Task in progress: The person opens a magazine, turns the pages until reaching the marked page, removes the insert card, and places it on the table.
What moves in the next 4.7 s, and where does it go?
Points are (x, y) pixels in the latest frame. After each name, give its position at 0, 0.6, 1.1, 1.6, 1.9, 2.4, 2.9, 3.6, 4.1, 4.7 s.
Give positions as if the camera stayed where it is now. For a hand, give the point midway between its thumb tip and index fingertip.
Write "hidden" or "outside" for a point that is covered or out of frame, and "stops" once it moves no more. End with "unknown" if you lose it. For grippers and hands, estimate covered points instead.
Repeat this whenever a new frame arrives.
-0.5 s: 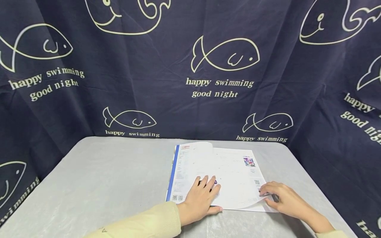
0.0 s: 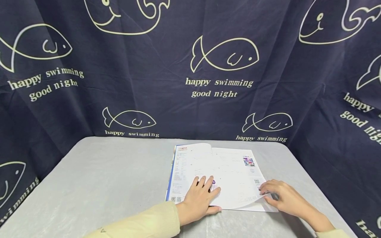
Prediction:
left hand: (225, 199) (224, 200) (227, 200) (228, 201) (228, 200) (226, 200) (226, 199) (227, 193) (230, 190) (231, 192)
right hand: (267, 197) (266, 194) (266, 191) (265, 188) (264, 187) (265, 186) (269, 177) (265, 183) (261, 190) (260, 194)

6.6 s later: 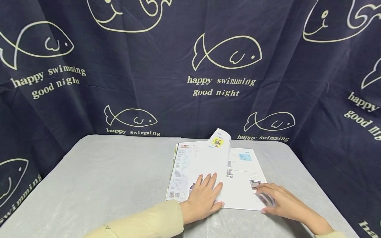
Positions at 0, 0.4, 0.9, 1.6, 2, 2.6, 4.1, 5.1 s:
right hand: (263, 204) (263, 204) (264, 203) (265, 201) (266, 200) (266, 194) (264, 185) (268, 175)

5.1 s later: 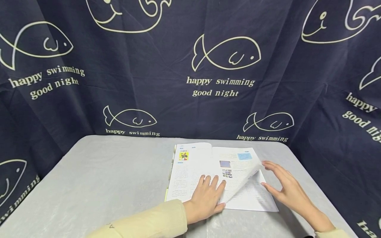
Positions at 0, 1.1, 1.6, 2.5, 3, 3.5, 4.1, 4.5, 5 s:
right hand: (267, 175) (261, 187) (261, 190) (262, 202) (263, 203) (263, 203) (265, 203) (266, 200) (268, 196)

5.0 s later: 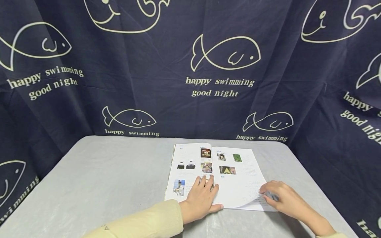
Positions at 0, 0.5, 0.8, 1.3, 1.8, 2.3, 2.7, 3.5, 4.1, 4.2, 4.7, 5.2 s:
left hand: (224, 196) (225, 197) (225, 198) (226, 198) (225, 197) (225, 197) (225, 196) (227, 192) stops
right hand: (267, 196) (266, 193) (264, 190) (264, 188) (262, 185) (264, 181) (268, 176) (261, 188) (260, 196) (260, 197) (260, 200) (260, 202)

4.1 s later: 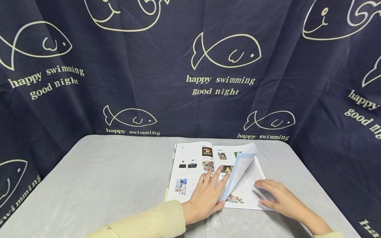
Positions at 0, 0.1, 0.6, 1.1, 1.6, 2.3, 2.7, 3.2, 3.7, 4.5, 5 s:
left hand: (231, 189) (232, 189) (231, 191) (230, 191) (230, 192) (225, 192) (227, 192) (226, 193) (225, 193) (226, 194) (227, 196)
right hand: (261, 195) (262, 196) (261, 199) (262, 201) (263, 203) stops

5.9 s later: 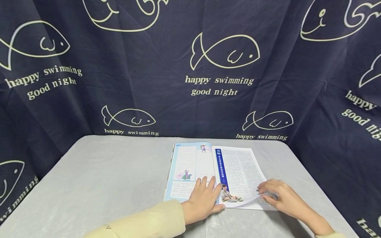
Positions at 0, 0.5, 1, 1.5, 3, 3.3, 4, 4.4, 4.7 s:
left hand: (227, 196) (229, 198) (230, 199) (230, 198) (231, 192) stops
right hand: (265, 197) (264, 191) (264, 188) (264, 186) (265, 182) (263, 185) (261, 189) (261, 192) (261, 196)

